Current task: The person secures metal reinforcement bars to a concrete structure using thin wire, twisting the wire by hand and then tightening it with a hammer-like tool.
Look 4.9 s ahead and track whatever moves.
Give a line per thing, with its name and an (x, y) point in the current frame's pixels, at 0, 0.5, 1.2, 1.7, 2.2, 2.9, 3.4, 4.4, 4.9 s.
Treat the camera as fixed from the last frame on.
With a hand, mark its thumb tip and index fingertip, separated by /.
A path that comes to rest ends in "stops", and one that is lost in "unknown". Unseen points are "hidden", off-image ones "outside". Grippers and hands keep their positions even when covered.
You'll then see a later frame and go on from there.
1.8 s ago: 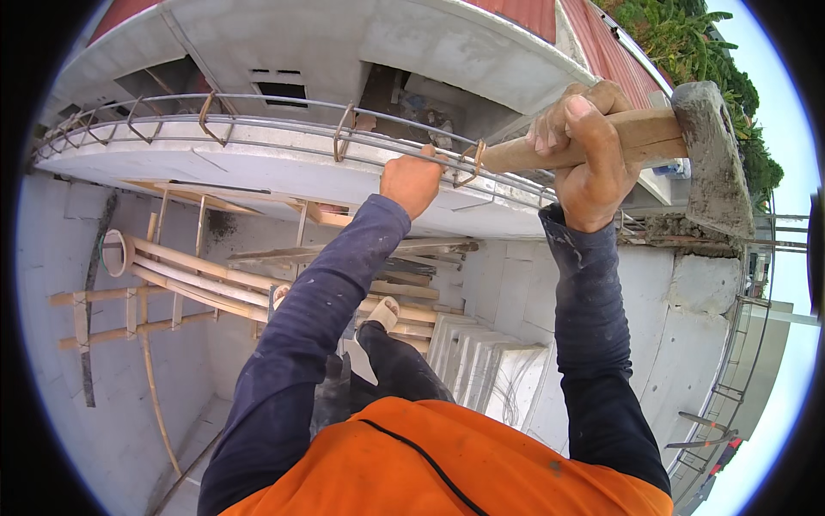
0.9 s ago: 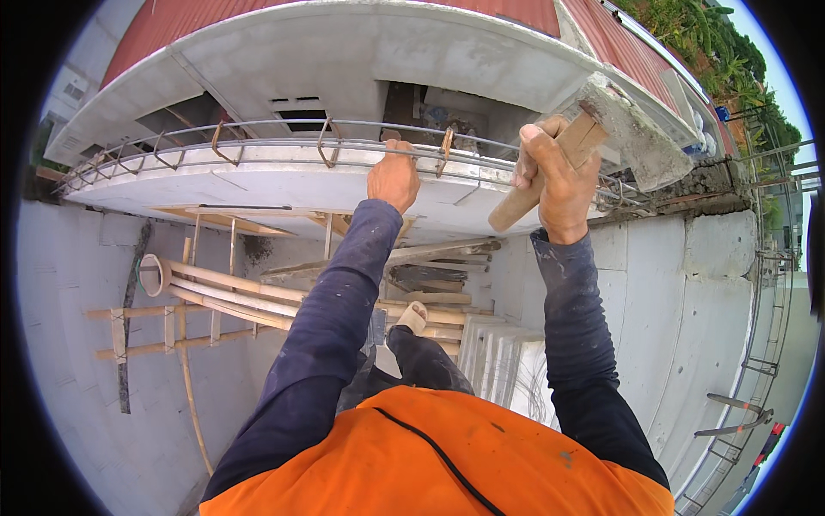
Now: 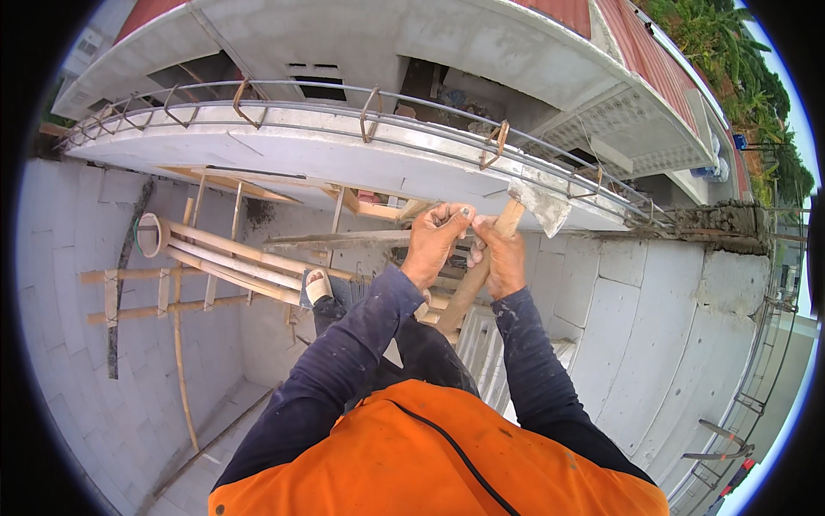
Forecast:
wooden-handled hatchet: (500, 235) (512, 240) (526, 254) (541, 231) (621, 146) (523, 38) (533, 48) (498, 48) (468, 65)
metal nail: (462, 214) (444, 147) (466, 144) (470, 148) (481, 145) (481, 145) (479, 147) (480, 150) (486, 153)
left hand: (468, 211)/(471, 213) (463, 143)/(461, 140) (479, 142)/(472, 138) (477, 153)/(473, 140) (483, 154)/(476, 145) (489, 154)/(478, 147) (482, 154)/(471, 149) (484, 156)/(473, 153) (487, 157)/(474, 155)
right hand: (479, 218)/(478, 222) (491, 234)/(489, 234) (503, 246)/(503, 248) (528, 229)/(529, 212) (605, 135)/(603, 105) (493, 13)/(497, 31) (500, 28)/(502, 45) (453, 27)/(471, 58) (420, 58)/(447, 83)

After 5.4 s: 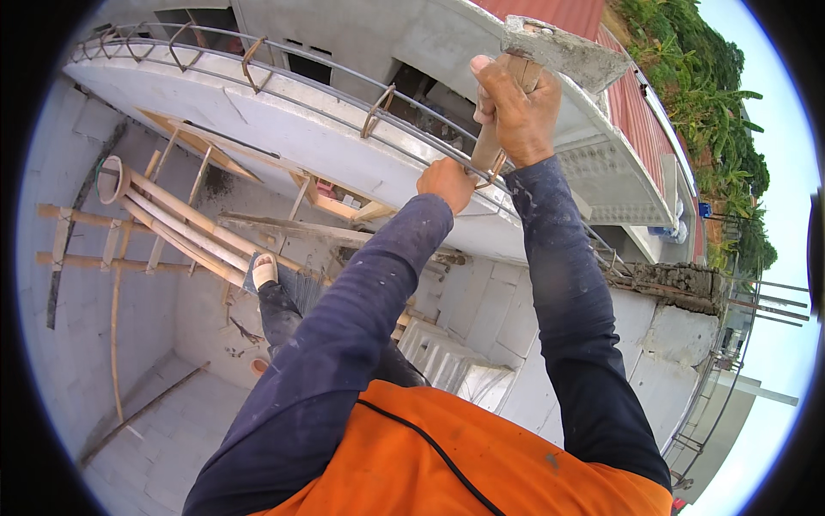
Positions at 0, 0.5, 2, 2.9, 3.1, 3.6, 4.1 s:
wooden-handled hatchet: (512, 88) (510, 84) (494, 85) (492, 83) (492, 87) (517, 99) (596, 256)
metal nail: (476, 177) (476, 175) (468, 180) (467, 177) (471, 181) (471, 181) (457, 182)
left hand: (474, 179)/(464, 174) (473, 180)/(466, 174) (452, 184)/(460, 178) (452, 186)/(460, 177) (453, 187)/(461, 177) (454, 189)/(464, 178) (444, 186)/(450, 175)
right hand: (466, 66)/(481, 91) (468, 61)/(482, 85) (456, 64)/(472, 89) (451, 67)/(466, 88) (458, 66)/(470, 84) (502, 64)/(510, 87) (631, 275)/(604, 265)

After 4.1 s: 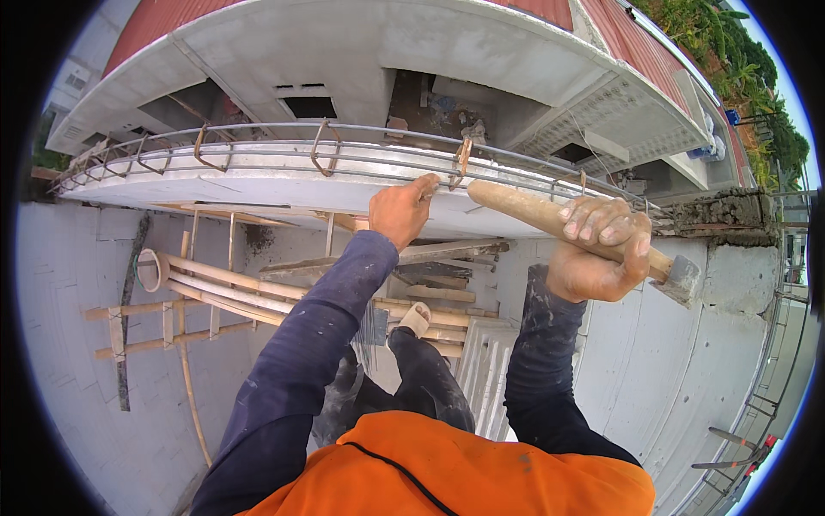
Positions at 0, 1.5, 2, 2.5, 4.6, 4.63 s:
wooden-handled hatchet: (593, 230) (594, 176) (633, 163) (375, 103) (424, 120) (415, 116)
right hand: (643, 243)/(607, 237) (609, 166)/(588, 177) (794, 293)/(699, 198) (334, 83)/(376, 103) (394, 91)/(429, 118) (394, 89)/(428, 117)

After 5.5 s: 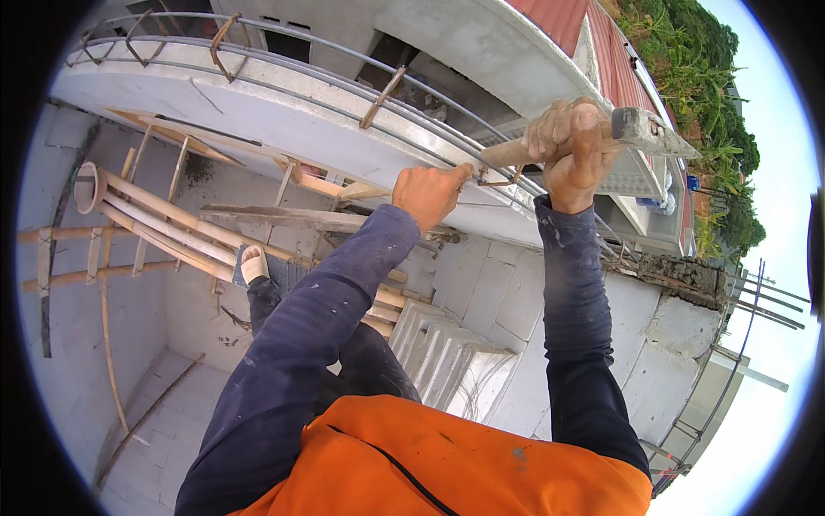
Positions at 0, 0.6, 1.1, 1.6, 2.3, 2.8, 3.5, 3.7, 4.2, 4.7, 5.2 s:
wooden-handled hatchet: (570, 139) (753, 258) (376, 119) (274, 89) (273, 96) (300, 117) (262, 114) (254, 124) (243, 143) (90, 194) (83, 197)
metal nail: (474, 173) (472, 169) (258, 284) (159, 353) (71, 146) (109, 71) (101, 77) (99, 75) (109, 70) (78, 167) (78, 172)
left hand: (457, 182)/(469, 167) (458, 184)/(464, 165) (236, 326)/(233, 317) (162, 353)/(164, 348) (73, 149)/(70, 128) (112, 74)/(115, 63) (106, 79)/(112, 66) (104, 76)/(111, 64) (108, 75)/(117, 60) (76, 172)/(91, 145) (73, 187)/(92, 163)
right hand: (586, 115)/(569, 141) (798, 305)/(767, 256) (327, 150)/(342, 121) (253, 98)/(269, 70) (252, 93)/(267, 80) (278, 110)/(298, 98) (252, 102)/(276, 94) (249, 105)/(277, 89) (232, 125)/(258, 111) (75, 173)/(91, 166) (71, 170)/(86, 171)

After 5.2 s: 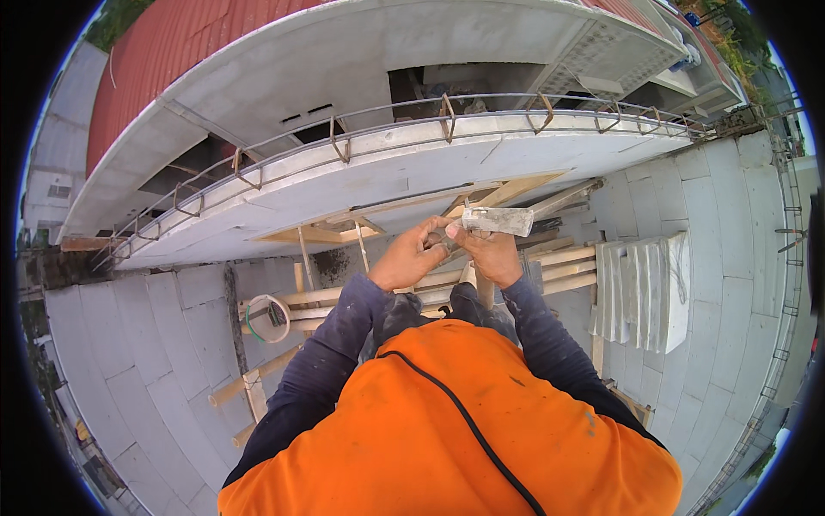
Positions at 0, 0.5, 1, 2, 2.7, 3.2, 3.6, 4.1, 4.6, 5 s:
wooden-handled hatchet: (487, 239) (489, 232) (493, 227) (499, 216) (486, 177) (486, 160) (482, 162) (484, 161) (476, 166) (493, 157)
metal nail: (434, 237) (440, 212) (403, 138) hidden hidden hidden hidden hidden hidden hidden
left hand: (444, 248)/(448, 223) (457, 210)/(457, 197) (409, 133)/(413, 131) (436, 132)/(433, 132) (440, 132)/(435, 136) (436, 136)/(433, 137) (436, 135)/(435, 133) (436, 137)/(433, 135) (440, 138)/(435, 137) (429, 137)/(416, 130)
right hand: (452, 229)/(456, 228) (484, 187)/(479, 192) (475, 213)/(474, 219) (488, 228)/(492, 216) (492, 159)/(475, 167) (480, 146)/(476, 169) (478, 149)/(478, 169) (478, 149)/(479, 167) (479, 154)/(481, 171) (487, 146)/(484, 167)

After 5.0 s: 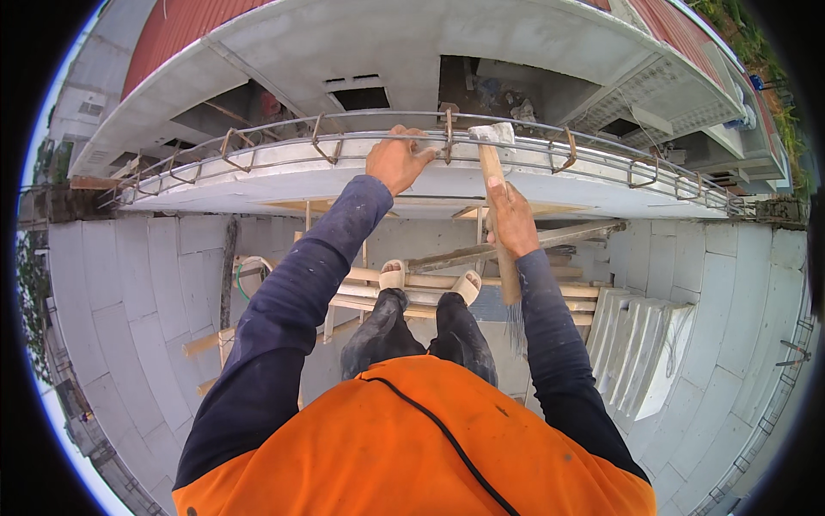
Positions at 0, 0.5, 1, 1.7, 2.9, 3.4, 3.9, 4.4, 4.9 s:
wooden-handled hatchet: (496, 191) (485, 198) (487, 193) (496, 200) (498, 191) (624, 216) (581, 129) (575, 128) (549, 121)
left hand: (431, 152)/(422, 141) (434, 157)/(421, 146) (435, 154)/(423, 146) (440, 156)/(432, 147) (435, 153)/(424, 146) (431, 160)/(414, 154) (424, 167)/(413, 162) stops
right hand: (491, 179)/(487, 197) (481, 182)/(485, 200) (474, 179)/(479, 200) (487, 175)/(492, 197) (484, 179)/(497, 198) (599, 227)/(605, 205) (649, 109)/(627, 132) (617, 100)/(602, 123) (594, 101)/(579, 122)

